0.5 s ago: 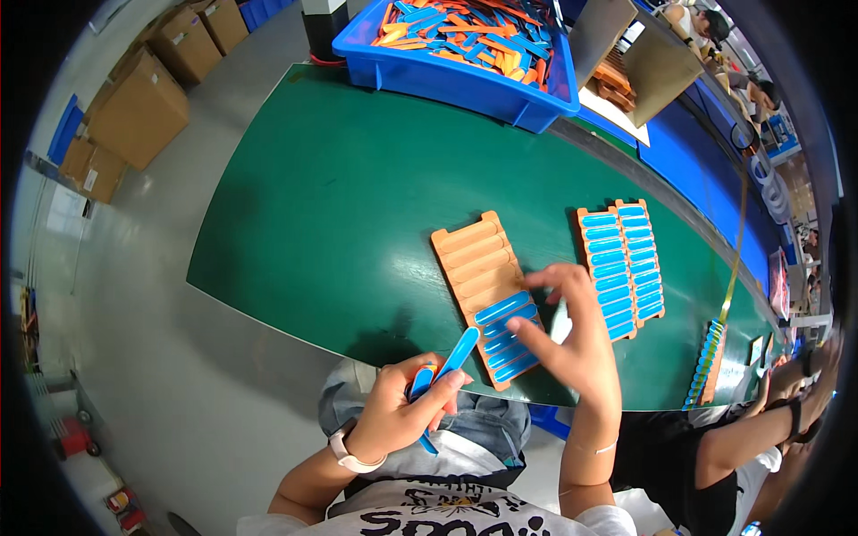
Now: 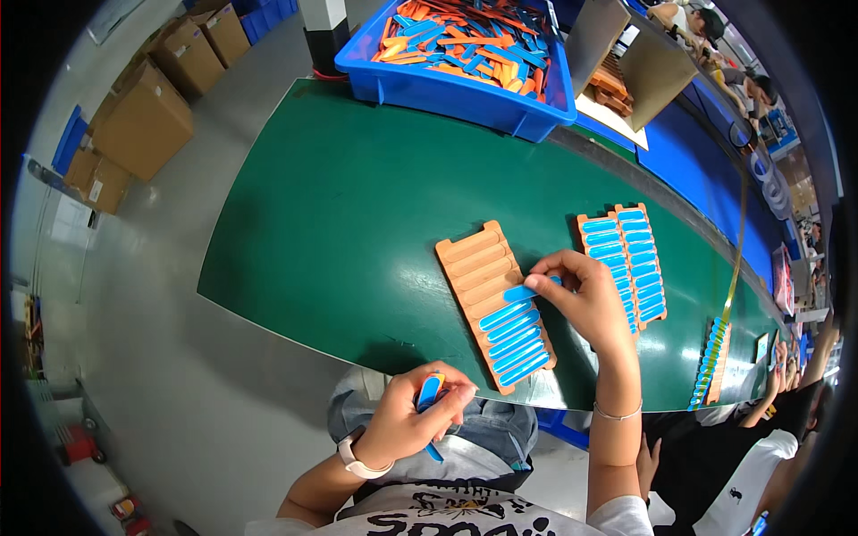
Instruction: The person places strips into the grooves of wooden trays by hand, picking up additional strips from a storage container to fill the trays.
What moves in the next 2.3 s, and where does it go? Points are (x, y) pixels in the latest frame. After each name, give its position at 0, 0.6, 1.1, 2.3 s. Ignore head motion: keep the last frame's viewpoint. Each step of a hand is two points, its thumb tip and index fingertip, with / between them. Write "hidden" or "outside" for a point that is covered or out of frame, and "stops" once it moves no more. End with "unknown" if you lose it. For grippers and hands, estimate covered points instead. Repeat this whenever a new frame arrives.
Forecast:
bunch of blue and orange strips: (429, 409) (399, 370) (386, 388) (386, 341)
blue strip: (531, 288) (492, 304) (492, 304) hidden
left hand: (470, 392)/(470, 395) (425, 340)/(430, 356) (388, 329)/(398, 356) (391, 284)/(396, 329)
right hand: (527, 281)/(533, 271) (438, 433)/(441, 411) (521, 315)/(515, 286) (525, 230)/(525, 220)

